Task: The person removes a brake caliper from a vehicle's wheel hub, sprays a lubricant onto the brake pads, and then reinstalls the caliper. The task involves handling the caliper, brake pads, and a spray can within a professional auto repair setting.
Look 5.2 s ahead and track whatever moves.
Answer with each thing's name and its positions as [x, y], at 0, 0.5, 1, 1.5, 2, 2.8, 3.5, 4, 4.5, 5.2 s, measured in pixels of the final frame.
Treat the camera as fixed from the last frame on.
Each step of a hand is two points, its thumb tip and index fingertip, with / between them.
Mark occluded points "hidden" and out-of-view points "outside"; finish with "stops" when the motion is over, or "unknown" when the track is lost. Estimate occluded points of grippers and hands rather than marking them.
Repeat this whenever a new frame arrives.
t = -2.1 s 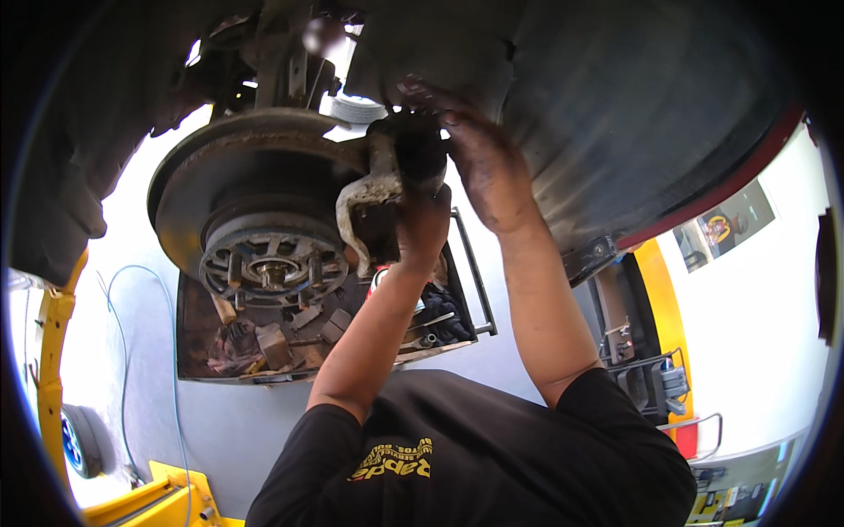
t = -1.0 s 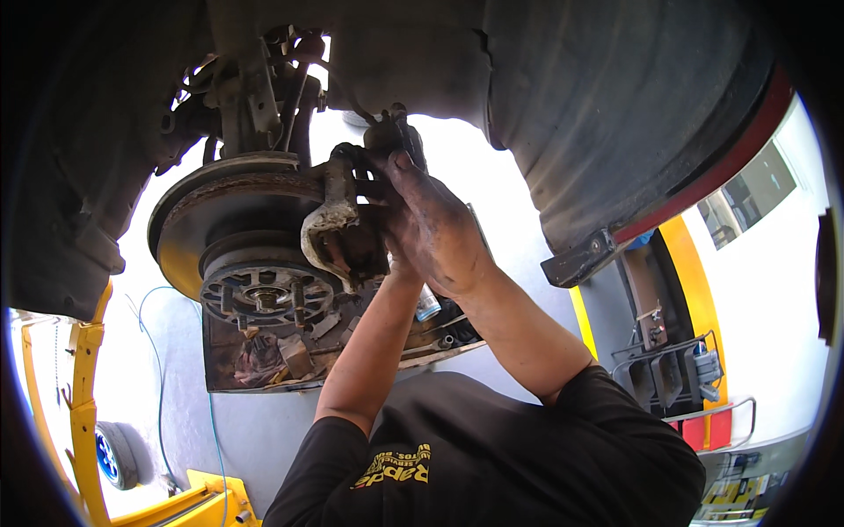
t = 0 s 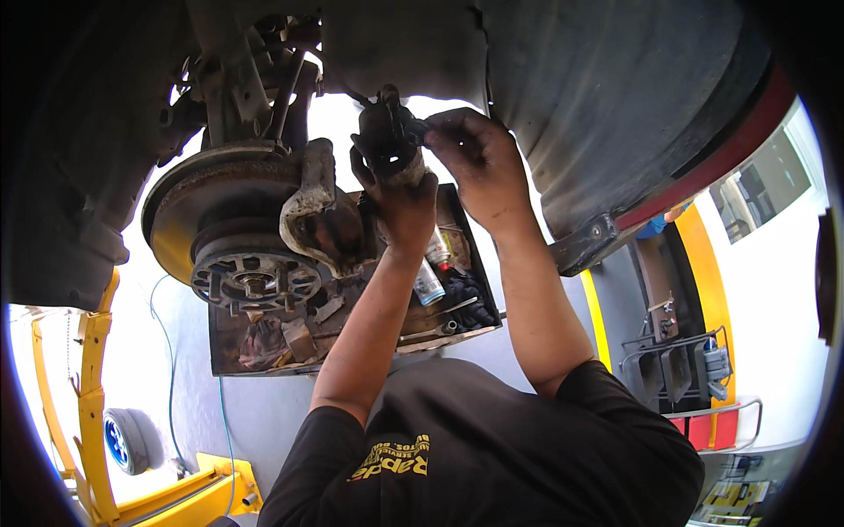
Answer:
metal brake caliper: [390, 140] [390, 142] [394, 141] [400, 140] [404, 137] [380, 146] [347, 142] [359, 133] [288, 103] [261, 82]
left hand: [425, 174]/[396, 131] [429, 172]/[364, 134] [437, 164]/[366, 135] [438, 177]/[387, 135] [437, 176]/[392, 134] [432, 157]/[417, 143] [408, 137]/[391, 123] [448, 128]/[404, 104] [306, 151]/[293, 125] [213, 69]/[208, 29]
right hand: [428, 133]/[428, 126] [414, 136]/[415, 124] [413, 120]/[423, 108] [394, 94]/[430, 77] [413, 77]/[436, 74] [395, 108]/[388, 75] [368, 136]/[338, 83] [406, 83]/[403, 51] [318, 73]/[310, 46] [324, 106]/[314, 78]

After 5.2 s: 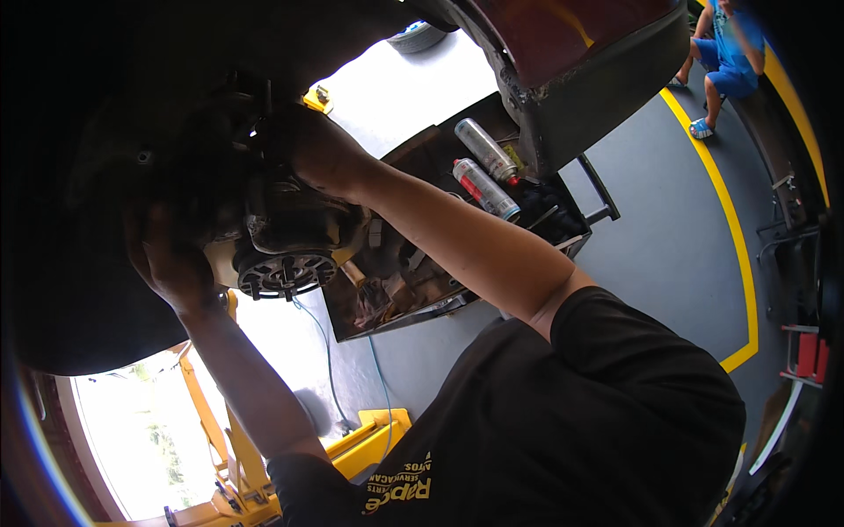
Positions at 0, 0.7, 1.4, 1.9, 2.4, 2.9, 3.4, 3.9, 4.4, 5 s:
metal brake caliper: [198, 165] [206, 152] hidden hidden hidden hidden hidden hidden [211, 126] hidden
dirty brown rag: [372, 300] [372, 300] [372, 300] [381, 295] [381, 314] [352, 315] [370, 306] [356, 318] [345, 324] [344, 326]
left hand: [155, 200]/[146, 171] [148, 208]/[146, 185] [334, 349]/[335, 340] [374, 308]/[362, 314] [364, 317]/[357, 309] [312, 320]/[329, 303] [336, 315]/[341, 307] [326, 330]/[325, 323] [334, 323]/[334, 314] [451, 265]/[435, 262]
right hand: [257, 134]/[240, 121] [270, 119]/[263, 102] [482, 207]/[462, 219] [442, 262]/[437, 275] [363, 337]/[355, 334] [363, 324]/[338, 309] [375, 323]/[359, 315] [411, 329]/[402, 312] [541, 212]/[541, 199] [464, 233]/[462, 173]

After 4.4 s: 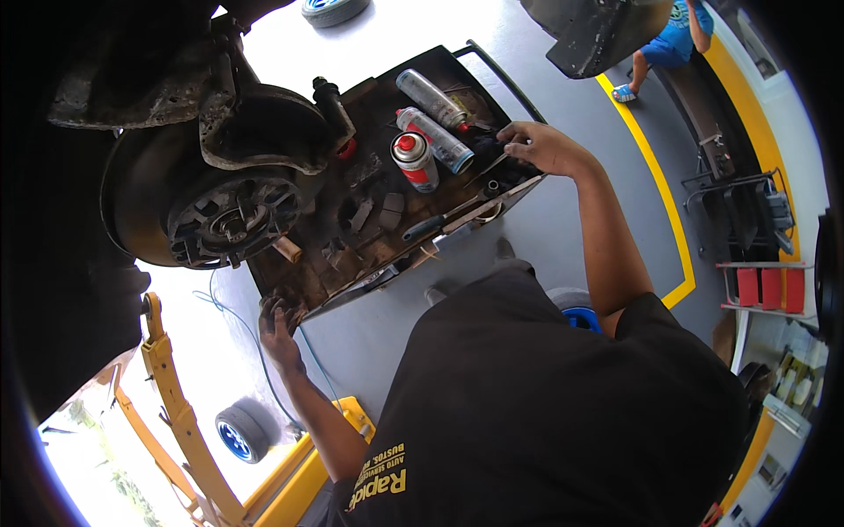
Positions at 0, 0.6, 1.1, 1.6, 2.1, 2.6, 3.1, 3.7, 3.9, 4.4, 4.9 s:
red and silver brake cleaner spray can: [414, 161] [414, 161] [492, 165] [441, 215] [442, 219] [468, 229] [453, 243] [423, 242] [434, 248] [416, 225] [443, 216]
dark grey brake pad: [392, 211] [391, 210] [394, 218] [395, 220] [393, 216] [401, 218] [309, 299] stops
dark grey brake pad: hidden hidden hidden hidden hidden hidden hidden hidden hidden [360, 230] [383, 220]
left hand: [276, 307]/[273, 297] [394, 224]/[373, 225] [395, 230]/[385, 226] [396, 232]/[389, 224] [396, 228]/[388, 217] [398, 231]/[395, 217] [311, 311]/[310, 309] [317, 214]/[299, 216] [328, 201]/[302, 199] [377, 235]/[361, 218] [383, 233]/[370, 232]
right hand: [506, 151]/[500, 141] [422, 178]/[418, 115] [490, 116]/[490, 84] [432, 229]/[427, 198] [435, 227]/[426, 193] [436, 225]/[426, 185] [422, 209]/[412, 177] [391, 218]/[392, 173] [402, 227]/[409, 179] [400, 243]/[387, 202] [436, 230]/[416, 194]

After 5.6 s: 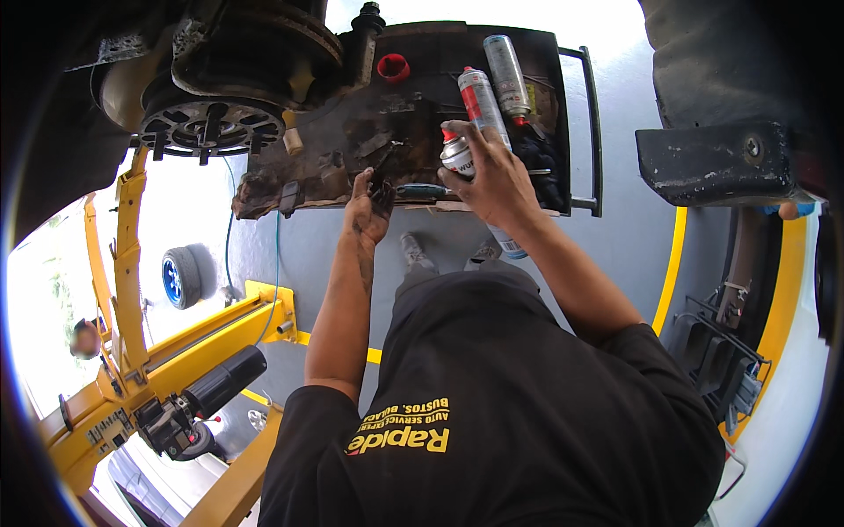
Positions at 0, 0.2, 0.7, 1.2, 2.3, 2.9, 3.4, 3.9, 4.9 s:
red and silver brake cleaner spray can: [472, 182] [436, 196] [469, 185] [440, 125] [450, 131] stops
dark grey brake pad: [382, 169] [387, 160] [389, 163] [363, 168] [421, 172] [403, 97] [341, 89] [311, 57] [294, 61]
left hand: [366, 170]/[373, 171] [365, 166]/[377, 173] [368, 163]/[384, 170] [336, 179]/[366, 179] [380, 187]/[369, 167] [359, 195]/[341, 170] [277, 134]/[252, 116] [266, 59]/[267, 25] [249, 48]/[243, 18]
right hand: [443, 177]/[448, 131] [429, 202]/[427, 155] [440, 178]/[451, 125] [428, 136]/[442, 77] [445, 162]/[420, 146] [393, 128]/[399, 92] [381, 110]/[375, 121] [336, 70]/[371, 34] [332, 64]/[345, 26]

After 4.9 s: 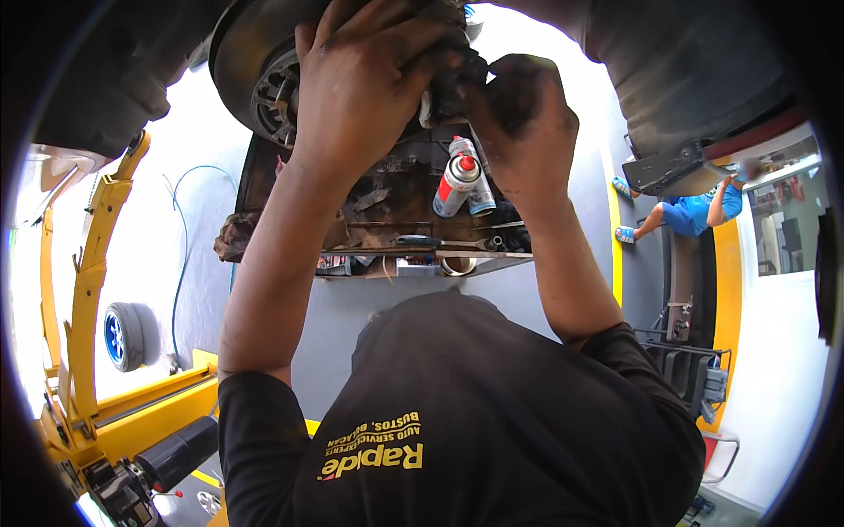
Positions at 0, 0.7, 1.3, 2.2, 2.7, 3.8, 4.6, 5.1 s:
dark grey brake pad: [455, 76] [460, 99] [460, 69] [443, 66] [442, 57] [458, 78] [451, 83] [451, 80]
left hand: [437, 50]/[441, 28] [379, 79]/[375, 46] [349, 114]/[340, 88] [401, 109]/[407, 76] [412, 107]/[417, 67] [412, 161]/[421, 133] [448, 168]/[442, 147] [451, 166]/[445, 150]
right hand: [465, 91]/[500, 71] [443, 112]/[479, 94] [454, 86]/[490, 67] [444, 90]/[474, 70] [442, 80]/[471, 68] [450, 85]/[479, 65] [461, 88]/[483, 74] [467, 79]/[481, 66]

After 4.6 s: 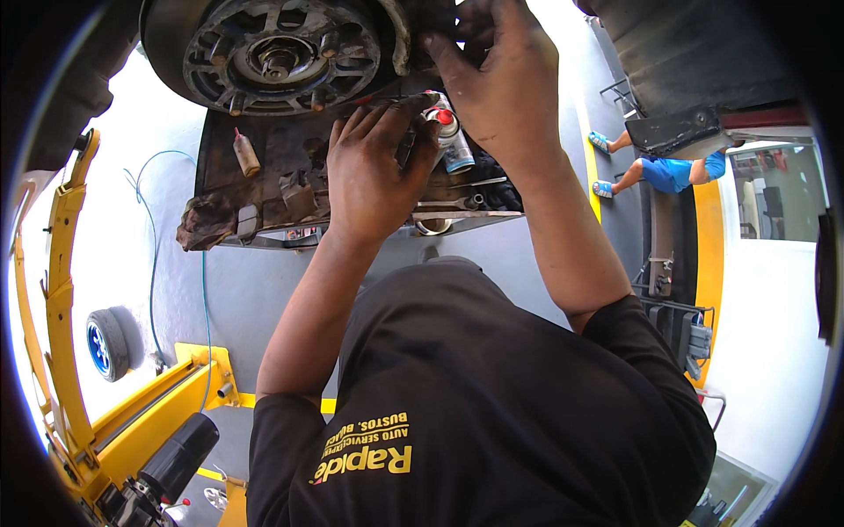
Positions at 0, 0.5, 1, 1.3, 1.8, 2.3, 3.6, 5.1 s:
red and silver brake cleaner spray can: [442, 132] [442, 132] [442, 132] [442, 132] [442, 132] [435, 134] [446, 196] [437, 130]
dark grey brake pad: [247, 223] [247, 223] [247, 223] [247, 220] [247, 212] [350, 182] [384, 165] [263, 208]
left hand: [427, 129]/[419, 105] [430, 126]/[422, 109] [372, 232]/[369, 221] [258, 224]/[233, 220] [246, 219]/[239, 225] [297, 205]/[336, 188] [377, 186]/[351, 172] [259, 238]/[297, 212]
right hand: [445, 35]/[474, 18] [451, 25]/[470, 10] [435, 38]/[466, 39] [454, 116]/[483, 127] [428, 198]/[450, 196] [413, 143]/[448, 99] [420, 196]/[417, 153] [346, 172]/[349, 162]

